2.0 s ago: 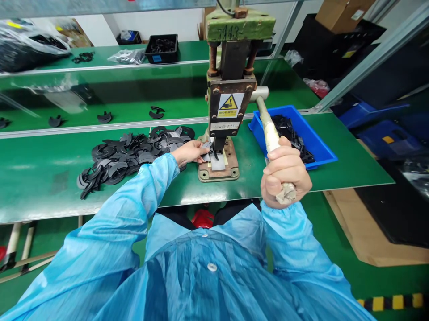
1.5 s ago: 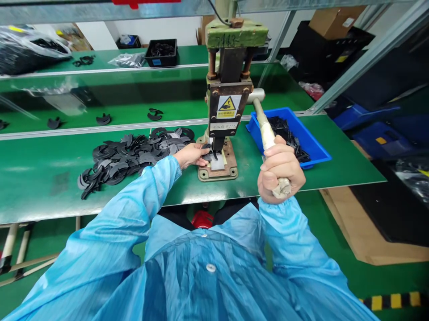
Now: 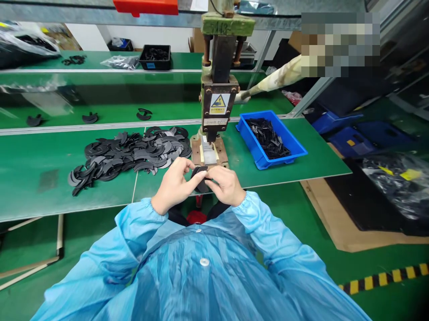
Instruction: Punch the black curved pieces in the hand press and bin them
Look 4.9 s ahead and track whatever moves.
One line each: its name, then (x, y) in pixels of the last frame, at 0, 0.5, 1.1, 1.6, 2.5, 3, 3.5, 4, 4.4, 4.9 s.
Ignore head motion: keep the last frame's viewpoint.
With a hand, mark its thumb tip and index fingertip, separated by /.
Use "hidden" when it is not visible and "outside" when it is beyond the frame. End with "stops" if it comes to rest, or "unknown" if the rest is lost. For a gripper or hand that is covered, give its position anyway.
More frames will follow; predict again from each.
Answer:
black curved piece with clip: (200, 178) (203, 179) (205, 176) (206, 177) (181, 144) (174, 107) (172, 111) stops
left hand: (201, 173)/(193, 170) (193, 172)/(193, 169) (204, 174)/(199, 174) (210, 176)/(198, 184) (190, 142)/(186, 147) (173, 105)/(170, 108) (164, 115)/(163, 116) (192, 179)/(192, 182) stops
right hand: (205, 182)/(204, 181) (207, 183)/(207, 180) (211, 180)/(213, 177) (209, 181)/(210, 179) (234, 163)/(234, 157) (243, 164)/(240, 163) (243, 165)/(239, 164) (267, 150)/(273, 142) (269, 147)/(274, 145) (276, 142)/(277, 142)

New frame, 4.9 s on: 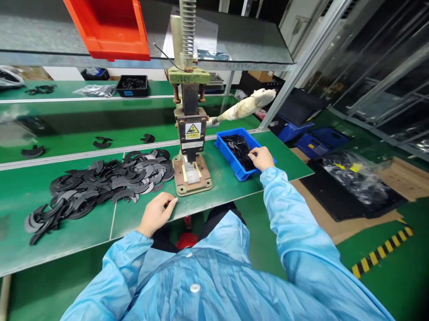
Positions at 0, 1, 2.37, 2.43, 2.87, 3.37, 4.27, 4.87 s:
tape-wrapped press lever: (243, 108) (243, 108) hidden hidden (220, 148) (221, 149) (225, 150) (224, 148)
thin black clip: (252, 155) (193, 204) (189, 167) stops
black curved piece: hidden hidden hidden hidden (119, 193) (121, 187) (184, 163) (184, 168)
left hand: (176, 200)/(174, 204) (190, 210)/(192, 203) (182, 185)/(186, 180) (178, 192)/(181, 187) (122, 197)/(121, 187) (122, 189)/(121, 190) (190, 165)/(182, 166) (191, 166)/(185, 166)
right hand: (249, 154)/(250, 155) (198, 207)/(194, 203) unknown

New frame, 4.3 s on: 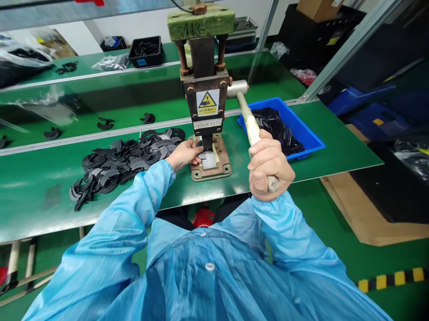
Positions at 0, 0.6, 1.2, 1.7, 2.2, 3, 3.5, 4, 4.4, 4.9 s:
tape-wrapped press lever: (253, 132) (253, 130) (251, 130) (252, 129) (250, 129) (250, 130) (249, 130) (250, 130) (250, 131) (252, 119)
black curved piece: hidden hidden hidden (146, 177) (146, 178) (183, 153) (195, 147) stops
left hand: (207, 148)/(198, 149) (208, 149)/(201, 149) (204, 151)/(201, 152) (156, 183)/(150, 178) (153, 180)/(146, 178) (188, 152)/(180, 152) (201, 150)/(195, 147) (202, 149)/(196, 150) stops
right hand: (252, 172)/(252, 174) (253, 173)/(253, 176) (253, 172)/(254, 174) (252, 169)/(262, 173) (251, 170)/(257, 172) (251, 169)/(255, 173) (251, 172)/(254, 173) (253, 170)/(255, 173) (254, 171)/(257, 174) (268, 151)/(270, 136)

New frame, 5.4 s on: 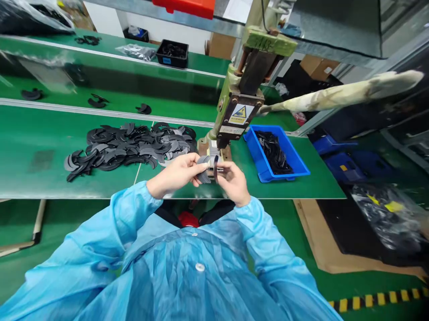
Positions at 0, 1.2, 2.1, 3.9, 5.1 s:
black curved piece: (205, 169) (215, 180) (186, 107) (180, 112) (180, 112)
thin black clip: hidden hidden hidden (273, 161) (220, 192)
left hand: (213, 166)/(201, 169) (213, 179)/(202, 184) (185, 111)/(181, 112) (174, 179)/(173, 177) (214, 195)/(211, 195)
right hand: (217, 175)/(219, 165) (214, 185)/(212, 181) (241, 178)/(240, 175) (267, 158)/(272, 160) (218, 193)/(218, 185)

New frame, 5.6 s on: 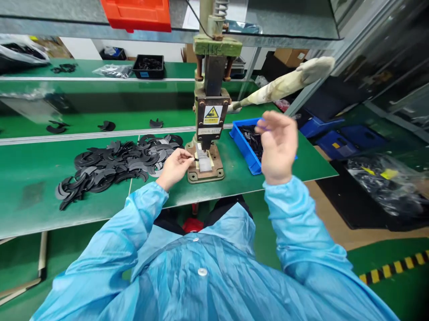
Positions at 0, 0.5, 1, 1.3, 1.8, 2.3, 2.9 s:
tape-wrapped press lever: (285, 86) (269, 117) (245, 137) stops
black curved piece: hidden hidden hidden (170, 173) (176, 183) (182, 192) (198, 150)
left hand: (195, 158)/(190, 157) (198, 157)/(202, 157) (187, 155)/(192, 152) (167, 176)/(168, 171) (182, 199)/(178, 182) (180, 195)/(182, 193) (204, 154)/(196, 154)
right hand: (266, 134)/(272, 116) (273, 118)/(269, 124) (243, 169)/(247, 174) stops

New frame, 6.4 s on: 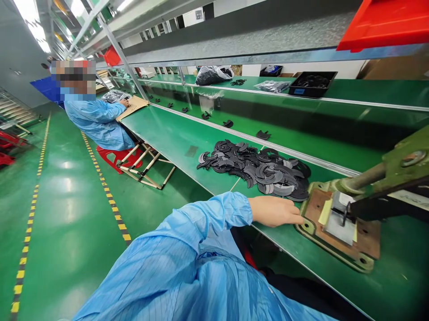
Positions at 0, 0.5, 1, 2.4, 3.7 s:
thin black clip: (345, 214) (345, 214) (345, 214) (345, 214) (343, 241)
black curved piece: hidden hidden (296, 202) (326, 209) (317, 227)
left hand: (289, 218)/(298, 225) (302, 230)/(306, 231) (302, 211)/(300, 206) (335, 212)/(323, 208) (332, 225)/(306, 222)

